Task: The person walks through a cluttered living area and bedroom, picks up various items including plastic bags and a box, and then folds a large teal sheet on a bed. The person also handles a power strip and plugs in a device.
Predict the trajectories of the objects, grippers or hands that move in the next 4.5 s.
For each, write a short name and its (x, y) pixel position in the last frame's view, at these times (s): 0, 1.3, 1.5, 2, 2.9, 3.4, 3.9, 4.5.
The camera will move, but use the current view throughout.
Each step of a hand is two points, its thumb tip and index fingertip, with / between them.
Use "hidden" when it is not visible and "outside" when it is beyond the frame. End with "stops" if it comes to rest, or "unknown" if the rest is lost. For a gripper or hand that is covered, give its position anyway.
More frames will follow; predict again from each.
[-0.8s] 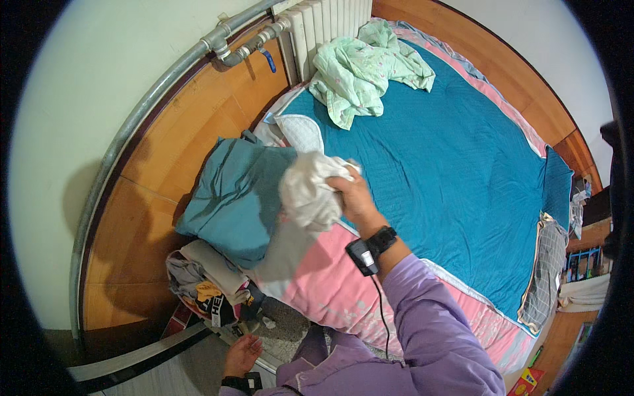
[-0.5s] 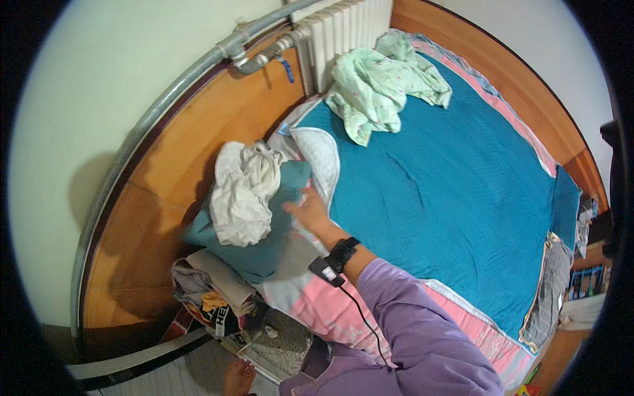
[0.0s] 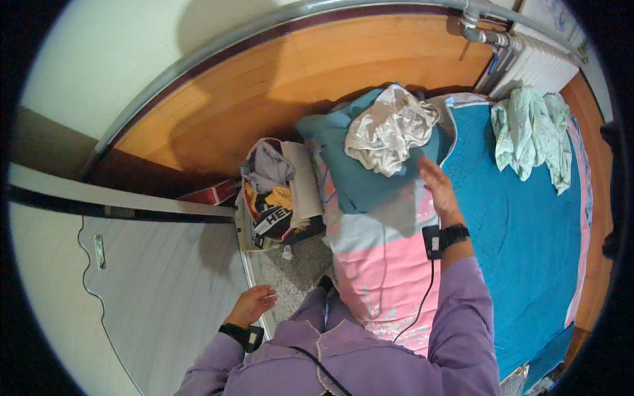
left hand: (263, 290)/(267, 287) (408, 383)/(408, 384) outside outside outside outside unknown
right hand: (423, 171)/(424, 160) outside outside outside outside outside outside outside

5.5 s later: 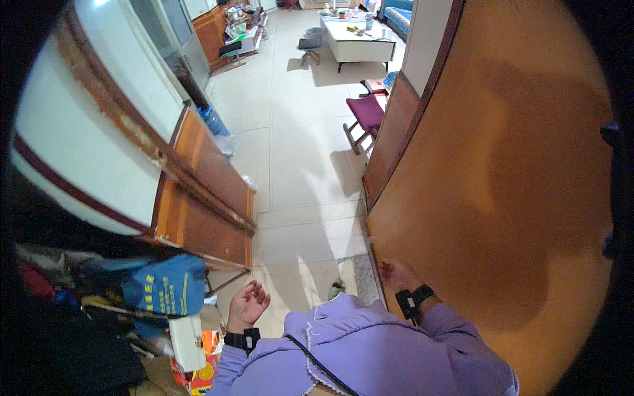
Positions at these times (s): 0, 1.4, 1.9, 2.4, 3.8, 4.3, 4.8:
left hand: (248, 287)/(251, 283) (223, 96)/(225, 94) (294, 36)/(297, 37) (287, 27)/(288, 27) (407, 16)/(408, 17) (414, 19)/(414, 19) (440, 20)/(440, 21)
right hand: (384, 263)/(381, 267) (350, 86)/(348, 87) (368, 75)/(366, 76) (364, 46)/(363, 47) (425, 35)/(423, 35) (444, 37)/(443, 37) (464, 41)/(463, 41)

